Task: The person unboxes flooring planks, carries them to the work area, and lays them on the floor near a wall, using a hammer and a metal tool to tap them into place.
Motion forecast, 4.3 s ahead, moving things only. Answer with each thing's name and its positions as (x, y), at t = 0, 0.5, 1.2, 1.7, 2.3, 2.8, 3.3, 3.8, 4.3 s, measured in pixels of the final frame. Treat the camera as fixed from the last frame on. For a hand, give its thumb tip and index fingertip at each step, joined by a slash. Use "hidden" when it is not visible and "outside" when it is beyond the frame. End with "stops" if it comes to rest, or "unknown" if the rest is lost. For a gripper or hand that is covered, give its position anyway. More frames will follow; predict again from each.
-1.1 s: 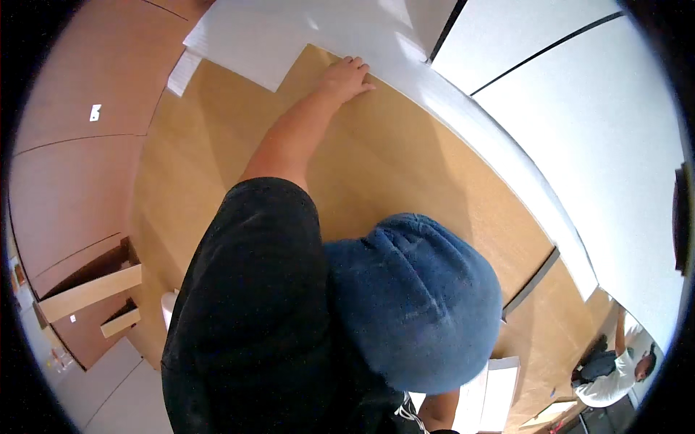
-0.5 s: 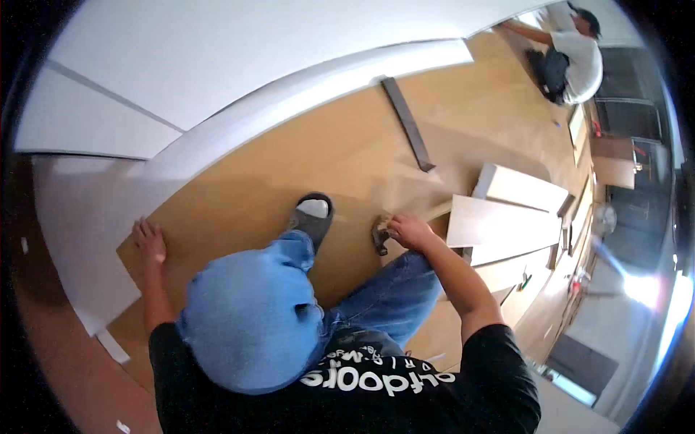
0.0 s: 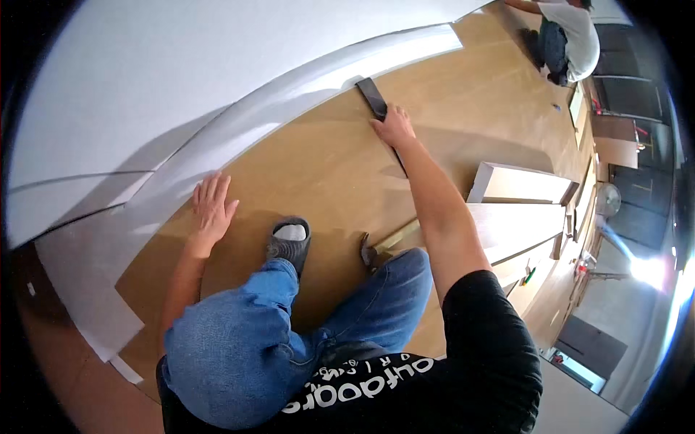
dark metal pull bar: (388, 127) (439, 152) (427, 334) (376, 363) (392, 373) (392, 373) (392, 373) (392, 373) hidden
long wood-look flooring plank: hidden hidden (490, 360) (490, 360) (436, 399) (451, 393) (478, 378) (479, 318) (469, 203)
left hand: (234, 202)/(227, 177) (235, 185)/(232, 164) (306, 91)/(309, 69) (280, 142)/(282, 128) (329, 197)/(323, 189) (424, 164)/(414, 165) (459, 364)/(454, 354) (497, 336)/(505, 313) (396, 221)/(390, 182)
right hand: (376, 119)/(390, 110) (427, 152)/(445, 131) (415, 320)/(431, 313) (364, 348)/(376, 349) (352, 406)/(340, 410) (355, 394)/(353, 390) (431, 368)/(427, 355) (485, 344)/(489, 326) (512, 271)/(508, 245)

